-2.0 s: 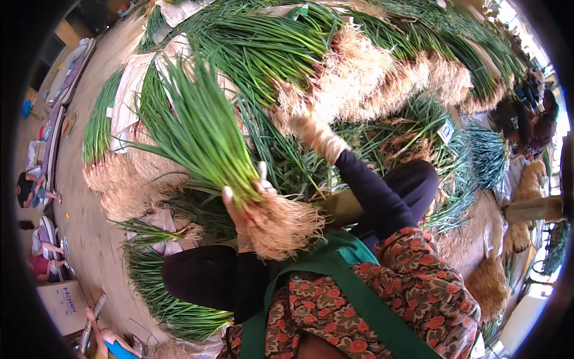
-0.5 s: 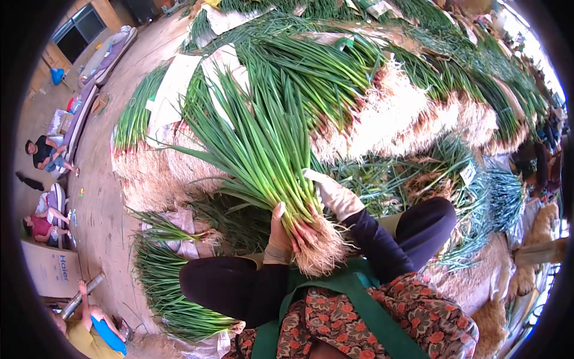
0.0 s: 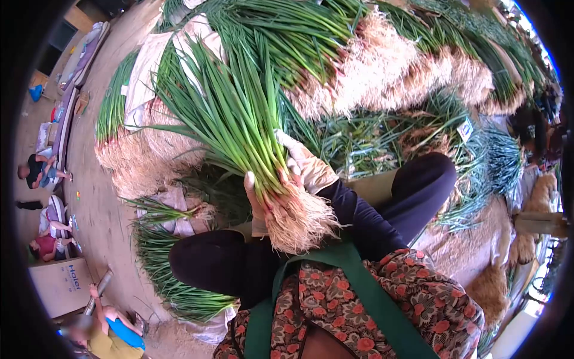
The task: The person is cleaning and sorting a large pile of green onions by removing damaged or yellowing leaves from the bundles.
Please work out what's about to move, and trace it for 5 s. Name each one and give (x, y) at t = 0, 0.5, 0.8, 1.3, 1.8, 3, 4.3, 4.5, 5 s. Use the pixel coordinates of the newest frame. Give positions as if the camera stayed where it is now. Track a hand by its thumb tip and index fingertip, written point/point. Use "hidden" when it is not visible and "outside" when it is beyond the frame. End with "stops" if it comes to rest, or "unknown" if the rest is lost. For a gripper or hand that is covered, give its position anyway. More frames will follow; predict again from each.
large bunch of green onions: (258, 160) (229, 167) (254, 150) (260, 147) (234, 161) (271, 146) (104, 157) (93, 191) (92, 249)
left hand: (248, 174)/(278, 159) (223, 188)/(247, 169) (241, 168)/(276, 149) (252, 162)/(283, 157) (228, 179)/(247, 155) (246, 160)/(277, 140) (88, 194)/(98, 171) (85, 228)/(92, 205) (102, 308)/(97, 287)
right hand: (282, 138)/(273, 145) (333, 130)/(335, 127) (290, 148)/(294, 146) (275, 143)/(274, 144) (318, 127)/(319, 122) (480, 158)/(488, 146) (334, 163)/(327, 145) (267, 165)/(259, 149) (129, 282)/(128, 278)

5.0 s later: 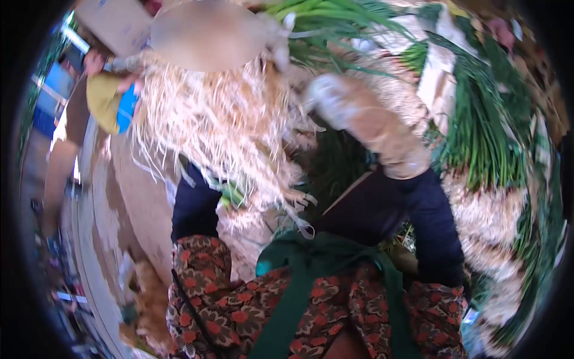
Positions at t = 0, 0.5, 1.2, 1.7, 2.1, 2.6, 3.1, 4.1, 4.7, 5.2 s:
large bunch of green onions: (265, 40) (208, 118) (237, 170) (235, 158) (235, 158) (235, 158) (235, 158) (235, 158) hidden hidden
left hand: (207, 64)/(229, 55) (202, 127)/(212, 116) (230, 190)/(232, 190) (267, 193)/(268, 189) (244, 47)/(250, 38) (318, 168)/(330, 144) (367, 150)/(376, 140) (459, 151)/(461, 153) (459, 159)/(460, 164) (448, 172)/(444, 178)
right hand: (325, 99)/(316, 96) (430, 154)/(429, 155) (424, 207)/(425, 205) (414, 200)/(417, 189) (377, 4)/outside unknown

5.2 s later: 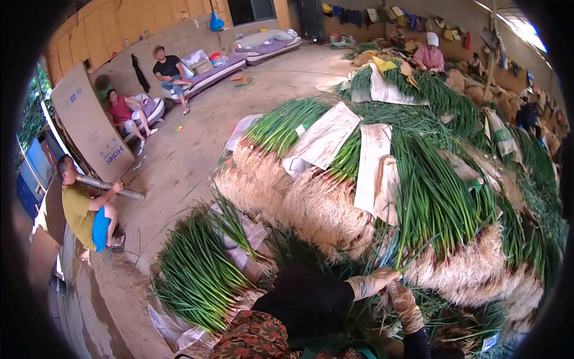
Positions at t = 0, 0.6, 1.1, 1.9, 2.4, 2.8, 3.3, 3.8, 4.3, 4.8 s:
small bunch of green onions: (401, 267) (402, 263) (392, 258) (391, 254) (394, 262) (379, 245) (381, 253) (386, 244) (389, 241) (386, 248)
left hand: (399, 272)/(398, 276) (398, 274)/(395, 283) (399, 269)/(404, 271) (396, 266)/(401, 268) (400, 273)/(398, 278) (383, 256)/(387, 259) (382, 266)/(384, 272) (390, 258)/(392, 266) (396, 248)/(402, 256) (397, 264)/(402, 264)
right hand: (394, 287)/(392, 285) (417, 264)/(411, 262) (445, 245)/(451, 241) (416, 249)/(426, 247) (404, 266)/(404, 268) (402, 267)/(402, 262) (385, 258)/(386, 256) (404, 280)/(403, 268) (470, 315)/(470, 304) (435, 267)/(438, 266)

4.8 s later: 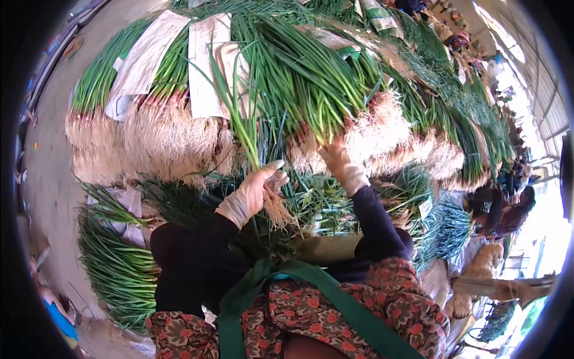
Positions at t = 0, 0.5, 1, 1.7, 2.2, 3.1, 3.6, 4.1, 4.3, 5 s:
small bunch of green onions: (252, 153) (266, 168) (247, 150) (265, 165) (245, 150) (270, 164) (270, 170) (273, 175) (267, 179) (217, 143)
left hand: (274, 167)/(282, 163) (281, 178)/(285, 186) (262, 153)/(271, 157) (279, 175)/(279, 177) (259, 160)/(262, 167) (284, 178)/(287, 179) (284, 188)/(284, 190) (283, 185)/(287, 194) (276, 185)/(287, 191) (219, 151)/(237, 151)
right hand: (326, 151)/(330, 148) (276, 160)/(275, 161) (311, 165)/(312, 161) (287, 159)/(274, 170) (298, 148)/(297, 136) (295, 187)/(294, 177) (288, 155)/(282, 159) (316, 167)/(316, 178) (307, 163)/(296, 170) (282, 142)/(282, 144)

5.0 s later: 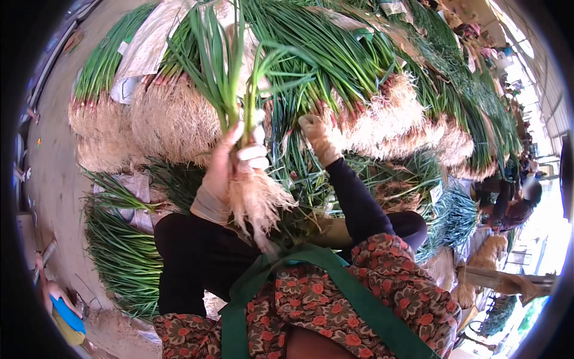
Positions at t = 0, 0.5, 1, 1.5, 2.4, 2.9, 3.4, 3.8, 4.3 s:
small bunch of green onions: (237, 117) (253, 123) (254, 120) (299, 132) (261, 128) (270, 144) (258, 132) (267, 132) (259, 129)
left hand: (239, 125)/(259, 125) (267, 130)/(281, 127) (256, 137)/(273, 126) (293, 149)/(303, 152) (282, 142)/(286, 135) (291, 157)/(292, 158) (269, 146)/(284, 142) (284, 144)/(294, 141) (282, 134)/(285, 126)
right hand: (297, 121)/(297, 123) (327, 128)/(318, 129) (439, 186)/(440, 178) (350, 110)/(344, 104) (320, 133)/(322, 122) (304, 138)/(291, 148) (287, 180)/(286, 175) (315, 154)/(311, 152) (438, 225)/(438, 220)

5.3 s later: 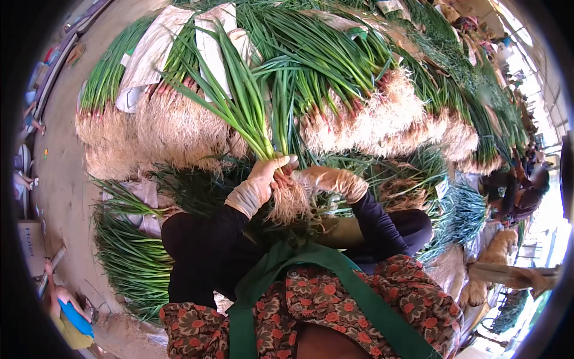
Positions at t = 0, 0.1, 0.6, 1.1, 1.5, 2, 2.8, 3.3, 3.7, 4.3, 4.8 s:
small bunch of green onions: (265, 145) (267, 149) (274, 147) (268, 147) (242, 129) (256, 135) (255, 138) (261, 139) (269, 147) (274, 146) (264, 149)
left hand: (287, 155)/(290, 159) (287, 158)/(290, 163) (290, 161)/(293, 168) (283, 156)/(286, 171) (251, 132)/(256, 152) (276, 141)/(284, 143) (272, 144)/(280, 153) (279, 149)/(284, 159) (287, 156)/(290, 162) (286, 154)/(294, 155) (279, 158)/(286, 161)
right hand: (299, 173)/(293, 174) (296, 154)/(293, 156) (317, 137)/(309, 146) (307, 130)/(301, 135) (304, 173)/(302, 165) (312, 136)/(312, 127) (291, 159)/(286, 155) (289, 162)/(287, 160) (455, 200)/(449, 198) (388, 167)/(383, 161) (287, 144)/(275, 156)

